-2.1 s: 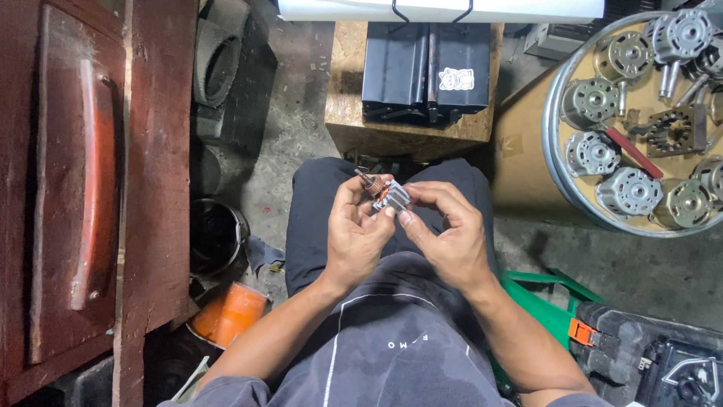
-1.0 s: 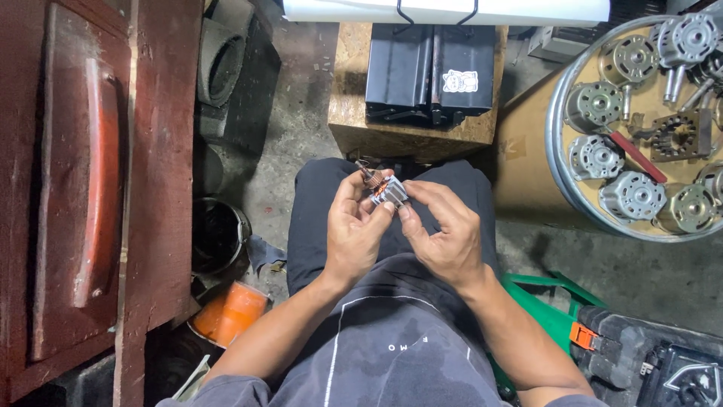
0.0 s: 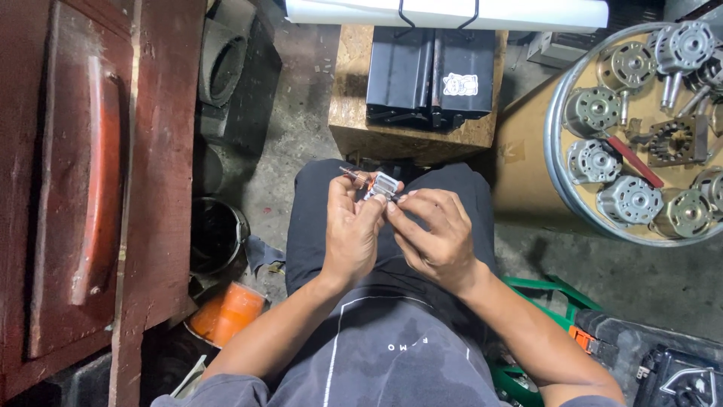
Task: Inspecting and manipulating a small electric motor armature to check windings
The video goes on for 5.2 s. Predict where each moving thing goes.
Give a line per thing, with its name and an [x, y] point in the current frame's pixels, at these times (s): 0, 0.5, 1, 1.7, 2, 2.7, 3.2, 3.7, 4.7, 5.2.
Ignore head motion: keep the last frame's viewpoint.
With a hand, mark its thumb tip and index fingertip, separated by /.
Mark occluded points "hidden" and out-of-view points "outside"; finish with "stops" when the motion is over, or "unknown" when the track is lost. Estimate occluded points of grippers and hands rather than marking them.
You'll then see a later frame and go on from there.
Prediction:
small motor armature with copper windings: [384, 187] [393, 206] [391, 219] [391, 223] [391, 216] [389, 212] [389, 212] [390, 207] [390, 202] [394, 203]
left hand: [382, 196]/[368, 182] [395, 224]/[391, 184] [393, 234]/[396, 194] [404, 250]/[405, 198] [402, 239]/[400, 186] [394, 232]/[391, 187] [392, 230]/[390, 188] [392, 226]/[392, 185] [382, 212]/[384, 170] [390, 220]/[397, 178]
right hand: [396, 219]/[387, 210] [418, 198]/[411, 167] [414, 204]/[405, 189] [422, 206]/[419, 207] [416, 209]/[413, 208] [417, 214]/[409, 211] [418, 216]/[411, 212] [413, 221]/[403, 217] [414, 232]/[413, 233] [409, 217]/[415, 202]

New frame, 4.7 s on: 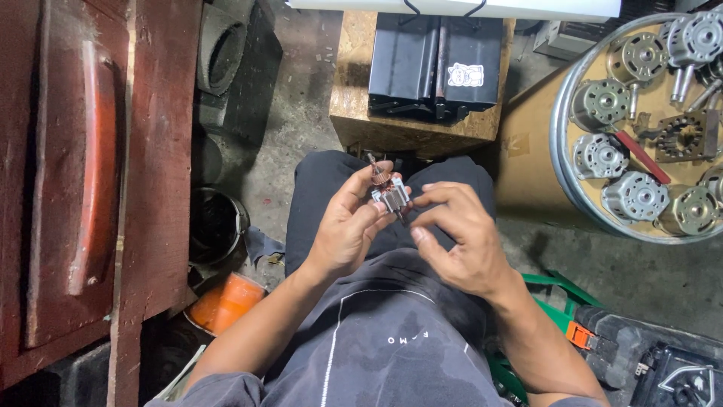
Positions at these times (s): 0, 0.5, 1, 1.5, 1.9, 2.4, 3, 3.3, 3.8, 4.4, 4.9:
small motor armature with copper windings: [392, 196] [396, 197] [397, 199] [393, 198] [395, 197] [392, 195] [395, 187] [393, 173] [390, 162] [395, 154] [390, 165]
left hand: [384, 206]/[386, 164] [392, 215]/[400, 172] [394, 219]/[403, 177] [398, 211]/[402, 176] [397, 211]/[403, 175] [393, 208]/[400, 176] [391, 194]/[395, 162] [386, 176]/[396, 146] [385, 157]/[380, 142] [383, 156]/[391, 137] [376, 151]/[381, 151]
right hand: [416, 227]/[415, 228] [411, 212]/[418, 196] [412, 214]/[418, 202] [405, 214]/[413, 205] [407, 211]/[415, 202] [405, 210]/[411, 200] [408, 193]/[412, 179] [424, 195]/[415, 160] [420, 202]/[419, 177] [419, 191]/[415, 177] [420, 183]/[409, 179]

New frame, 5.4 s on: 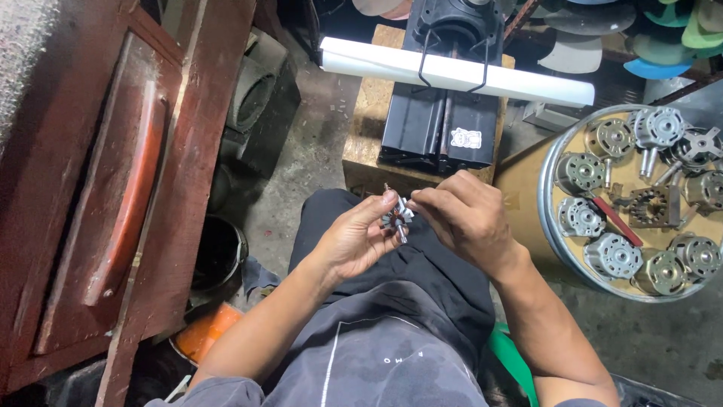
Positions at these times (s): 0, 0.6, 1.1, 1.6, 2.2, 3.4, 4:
left hand: [393, 193]/[391, 203] [397, 197]/[396, 207] [394, 194]/[392, 209] [392, 198]/[393, 209] [406, 219]/[401, 200] [400, 243]/[403, 206] [395, 241]/[406, 205]
right hand: [415, 199]/[413, 196] [415, 197]/[415, 195] [417, 198]/[416, 195] [412, 199]/[412, 196] [412, 200]/[414, 198] [414, 210]/[434, 211] [423, 210]/[443, 216]

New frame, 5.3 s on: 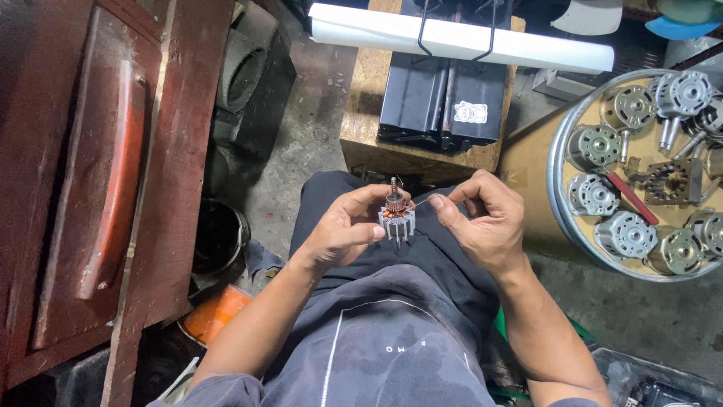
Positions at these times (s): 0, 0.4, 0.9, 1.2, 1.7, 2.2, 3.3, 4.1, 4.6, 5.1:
small motor armature with copper windings: [396, 216] [393, 216] [390, 216] [390, 217] [391, 201] [392, 197] [388, 196] [393, 217] [391, 215] [399, 219]
left hand: [386, 235]/[403, 195] [382, 228]/[407, 197] [379, 229]/[402, 202] [378, 229]/[403, 203] [374, 209]/[409, 185] [373, 209]/[407, 185] [373, 208]/[400, 173] [387, 235]/[391, 201] [386, 237]/[389, 196] [392, 238]/[400, 206]
right hand: [434, 196]/[450, 204] [430, 202]/[445, 211] [428, 205]/[444, 214] [429, 207]/[445, 216] [429, 190]/[443, 201] [429, 182]/[444, 193] [419, 215]/[412, 206] [426, 229]/[419, 223] [423, 234]/[414, 229] [423, 239]/[430, 207]

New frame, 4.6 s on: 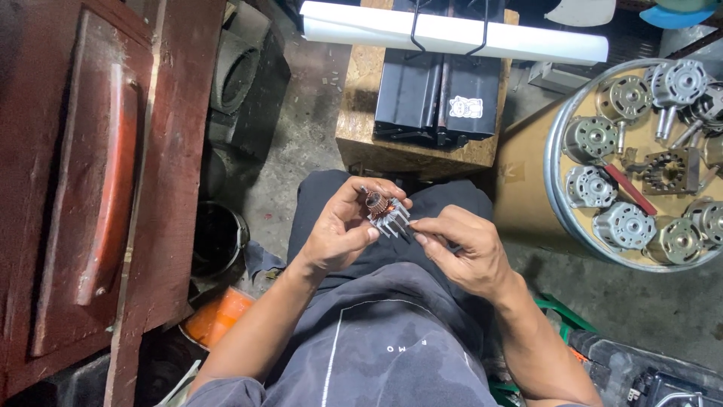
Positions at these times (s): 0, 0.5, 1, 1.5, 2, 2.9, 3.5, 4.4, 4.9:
small motor armature with copper windings: [387, 215] [394, 219] [396, 218] [401, 217] [400, 217] [405, 218] [384, 188] [391, 190] [394, 203]
left hand: [382, 237]/[384, 196] [388, 238]/[396, 206] [392, 236]/[400, 203] [397, 239]/[405, 204] [392, 235]/[402, 201] [400, 237]/[404, 198] [372, 202]/[385, 163] [376, 201]/[400, 177] [383, 200]/[397, 194]
right hand: [420, 233]/[411, 229] [420, 238]/[426, 206] [413, 233]/[418, 211] [417, 230]/[420, 211] [412, 231]/[415, 209] [435, 232]/[444, 200] [419, 233]/[416, 211] [418, 222]/[407, 214] [413, 213]/[408, 210]

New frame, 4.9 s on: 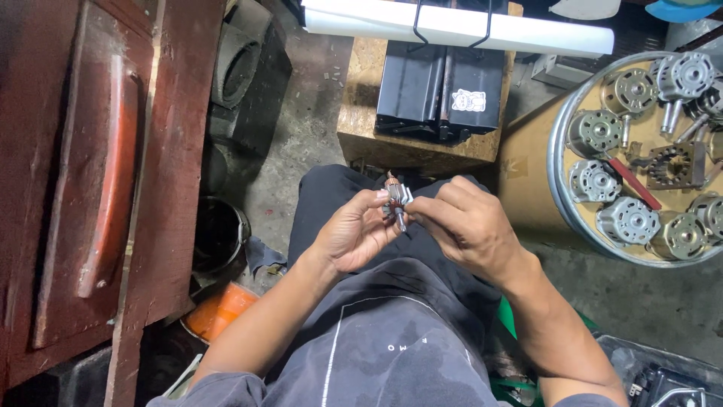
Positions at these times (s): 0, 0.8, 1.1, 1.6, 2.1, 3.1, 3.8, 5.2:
small motor armature with copper windings: [396, 199] [403, 207] [403, 211] [406, 214] [404, 224] [390, 196] [394, 194] [400, 214]
left hand: [385, 197]/[399, 190] [402, 205]/[403, 197] [406, 220]/[405, 193] [397, 231]/[411, 197] [397, 237]/[412, 208] [376, 211]/[398, 179] [378, 208]/[400, 186] [403, 220]/[400, 203]
right hand: [416, 208]/[411, 206] [415, 188]/[414, 187] [414, 191]/[414, 191] [430, 206]/[432, 205] [439, 205]/[441, 204] [426, 210]/[420, 206] [420, 226]/[413, 217] [411, 197]/[413, 196]

